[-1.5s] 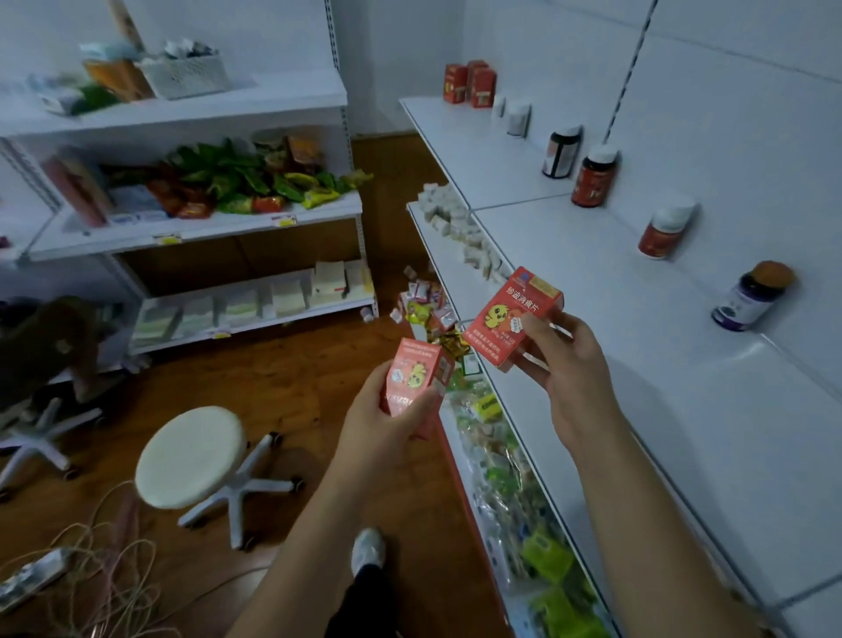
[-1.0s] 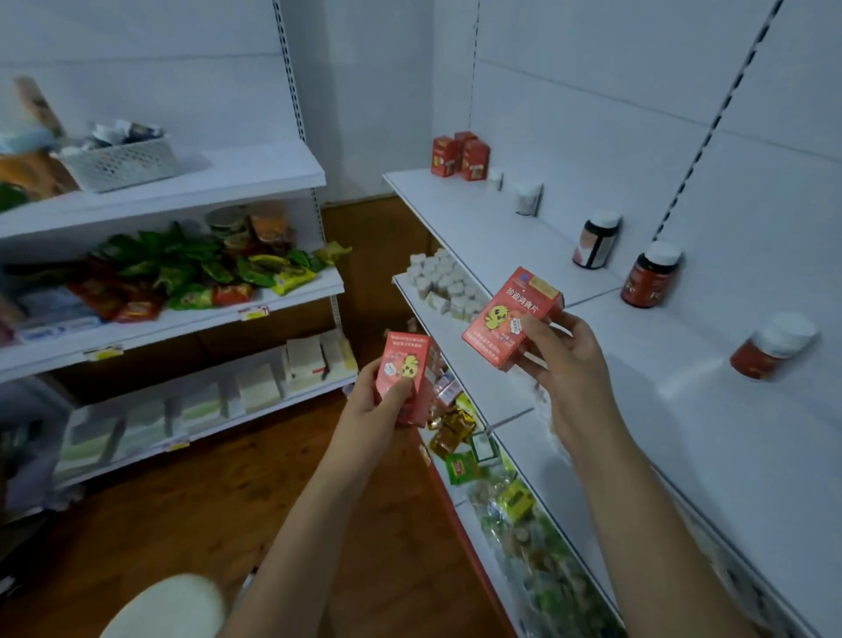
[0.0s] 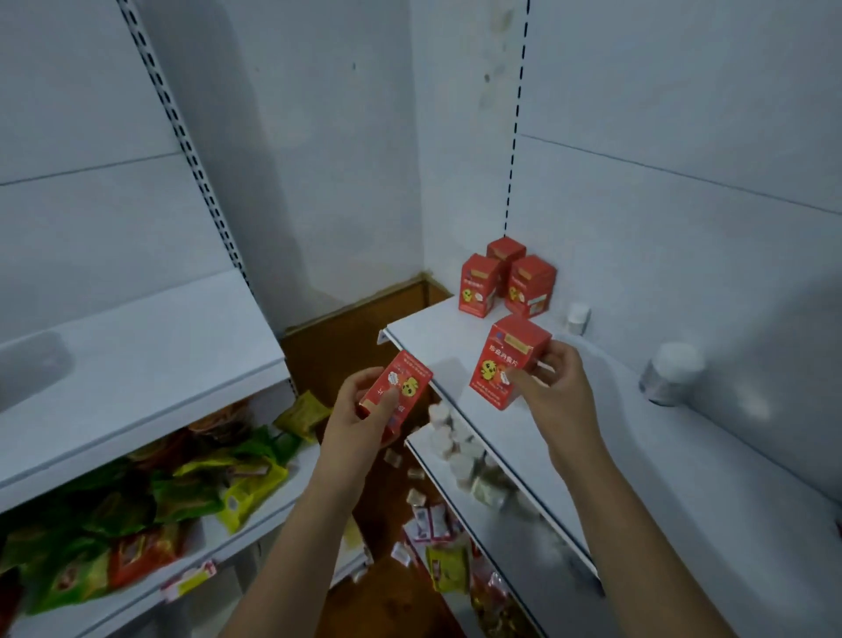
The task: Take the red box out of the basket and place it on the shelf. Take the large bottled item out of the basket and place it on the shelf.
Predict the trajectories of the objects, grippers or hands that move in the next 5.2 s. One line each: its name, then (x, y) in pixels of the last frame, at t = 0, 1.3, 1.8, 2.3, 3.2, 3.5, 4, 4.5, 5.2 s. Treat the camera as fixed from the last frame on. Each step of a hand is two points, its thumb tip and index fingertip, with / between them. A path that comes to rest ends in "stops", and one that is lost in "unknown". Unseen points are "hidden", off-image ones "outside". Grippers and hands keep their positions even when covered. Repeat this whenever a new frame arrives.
red box with cartoon chick: (396, 388) (439, 296) stops
red box with cartoon chick: (509, 360) (484, 296) stops
left hand: (396, 383)/(385, 368) (445, 321)/(442, 300) (425, 347)/(413, 306) outside/(696, 598) unknown
right hand: (503, 368)/(530, 345) (474, 317)/(508, 328) (525, 366)/(557, 357) outside unknown

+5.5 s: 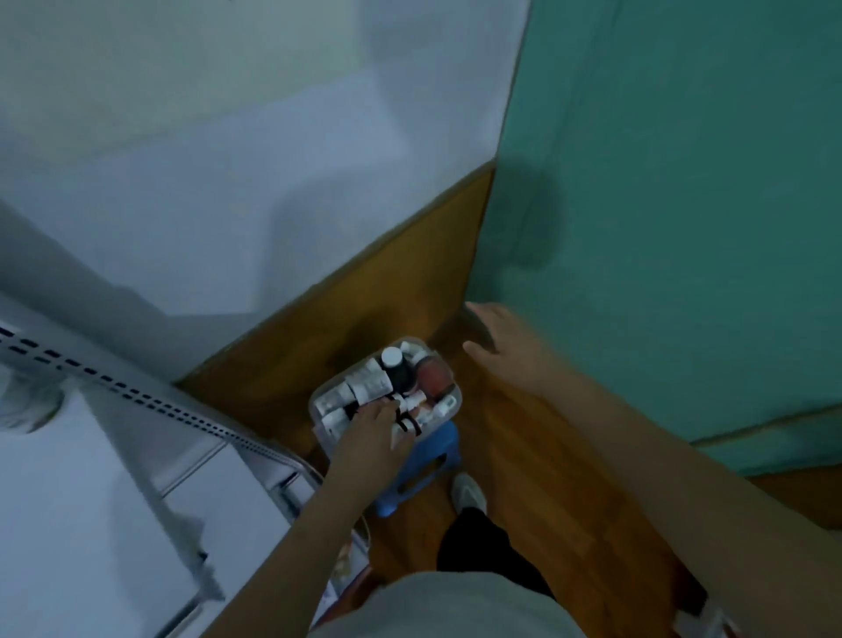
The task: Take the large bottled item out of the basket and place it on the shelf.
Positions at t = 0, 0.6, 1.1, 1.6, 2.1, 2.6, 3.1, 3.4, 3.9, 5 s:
dark bottle with red label: (433, 376) (433, 376) (426, 371) (431, 364) (402, 299) (236, 329) hidden hidden hidden hidden
white pill bottle: (372, 385) (372, 385) (377, 386) (368, 377) (360, 361) (264, 472) hidden hidden hidden hidden
left hand: (412, 427)/(401, 400) (378, 405)/(361, 391) (378, 399)/(363, 378) (375, 389)/(355, 369) (376, 375)/(347, 360) (286, 467)/(230, 479) unknown
right hand: (464, 343)/(469, 302) (430, 359)/(432, 352) (421, 385)/(432, 353) (422, 373)/(435, 348) (401, 305)/(401, 277) (252, 337)/(213, 308) unknown

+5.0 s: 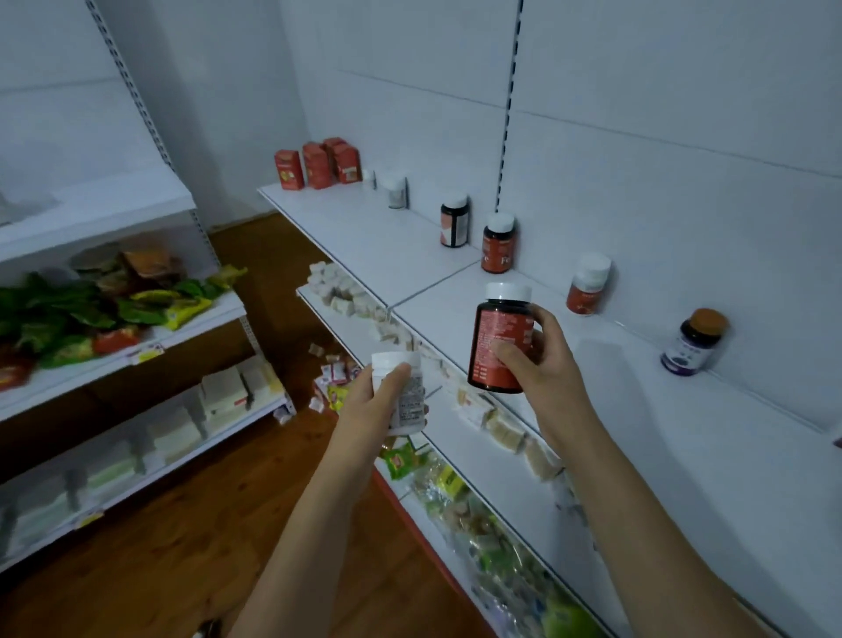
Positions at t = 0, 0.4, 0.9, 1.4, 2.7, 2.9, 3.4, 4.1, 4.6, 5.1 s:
dark bottle with red label: (501, 338) (493, 288) (505, 276) (504, 271) (504, 271) (504, 271) (504, 271) (504, 271) hidden hidden
white pill bottle: (399, 392) (383, 315) (401, 251) (390, 245) (400, 200) (397, 198) (397, 198) hidden hidden hidden
left hand: (402, 362)/(409, 359) (393, 299)/(397, 298) (413, 257)/(410, 252) (404, 264)/(402, 242) (342, 211)/(348, 202) (342, 211)/(349, 203) (309, 252)/(331, 251) (245, 463)/(286, 485) outside outside
right hand: (496, 342)/(516, 306) (484, 289)/(511, 262) (484, 289)/(514, 280) (444, 275)/(450, 262) (391, 217)/(419, 220) (388, 219)/(416, 223) (344, 231)/(369, 235) (237, 519)/(267, 577) outside unknown

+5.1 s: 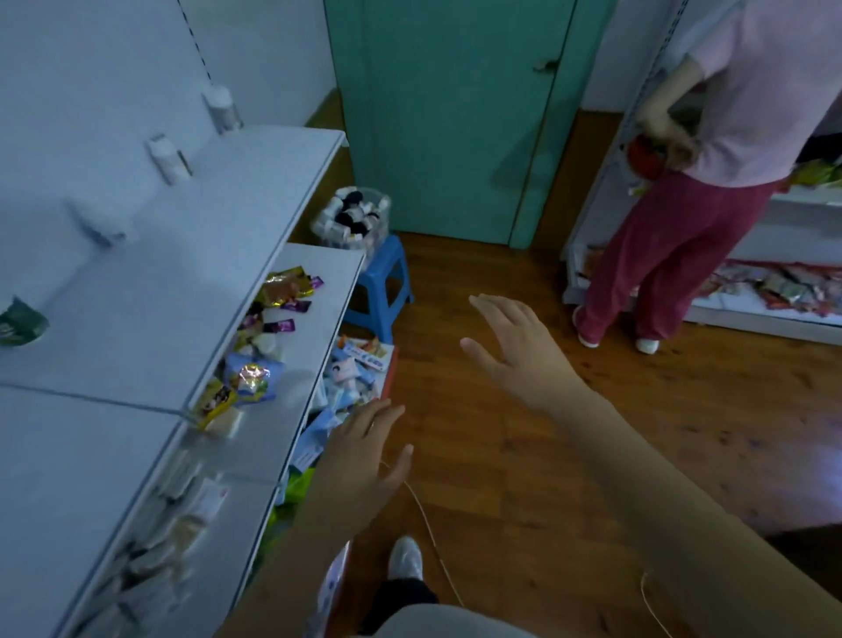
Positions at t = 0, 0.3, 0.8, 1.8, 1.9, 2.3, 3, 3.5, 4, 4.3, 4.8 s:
white pill bottle: hidden hidden hidden (336, 217) (336, 217) (336, 217) (330, 223) (330, 207) (324, 107) (337, 63) (436, 117)
dark bottle with pink and white label: hidden hidden hidden (352, 200) (352, 200) (352, 200) (351, 215) (343, 189) (316, 66) (324, 5) (381, 53)
left hand: (408, 442)/(402, 406) (413, 326)/(408, 311) (440, 198)/(428, 200) (383, 132)/(373, 143) (376, 140)/(366, 149) (350, 179)/(336, 188) (336, 219)/(328, 234) (334, 204)/(331, 218) (319, 107)/(310, 114) (329, 62)/(321, 67) (429, 117)/(425, 128)
right hand: (464, 335)/(475, 292) (459, 254)/(468, 223) (472, 160)/(471, 142) (381, 106)/(375, 98) (374, 111)/(367, 105) (348, 151)/(336, 149) (360, 217)/(343, 219) (355, 194)/(338, 194) (319, 76)/(303, 73) (327, 8)/(307, 16) (385, 33)/(365, 84)

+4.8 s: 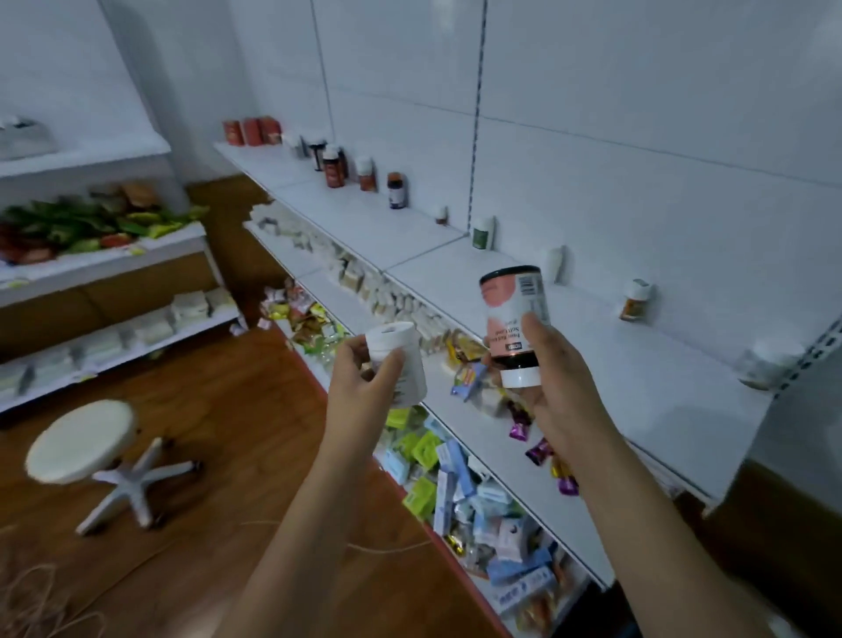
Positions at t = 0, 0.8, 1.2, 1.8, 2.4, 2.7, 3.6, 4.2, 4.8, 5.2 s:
white pill bottle: (397, 363) (270, 232) (206, 207) (195, 181) (251, 147) (260, 147) (269, 156) (276, 145) stops
dark bottle with pink and white label: (514, 324) (330, 203) (261, 188) (258, 173) (287, 153) (292, 151) (307, 159) stops
left hand: (393, 347)/(380, 334) (273, 229)/(257, 225) (214, 206)/(207, 202) (202, 182)/(198, 180) (258, 152)/(256, 149) (267, 152)/(267, 150) (254, 159)/(263, 160) (256, 160)/(264, 161) (253, 158)/(262, 161) (246, 176)/(258, 172)
right hand: (524, 315)/(501, 324) (325, 205)/(331, 208) (251, 187)/(268, 192) (258, 176)/(263, 179) (284, 154)/(300, 153) (287, 152)/(302, 148) (262, 166)/(283, 161) (272, 157)/(285, 153) (268, 163)/(281, 160) (262, 164)/(280, 164)

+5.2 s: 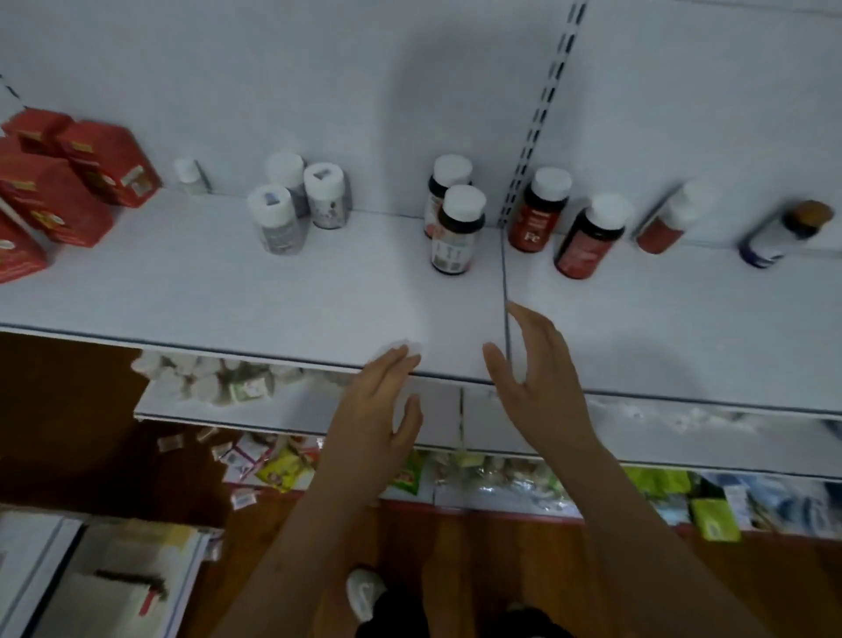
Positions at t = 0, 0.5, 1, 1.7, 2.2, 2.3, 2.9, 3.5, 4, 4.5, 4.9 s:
left hand: (415, 394)/(416, 355) outside outside outside outside outside outside outside outside outside outside
right hand: (488, 340)/(507, 304) outside outside outside outside outside outside outside outside outside outside

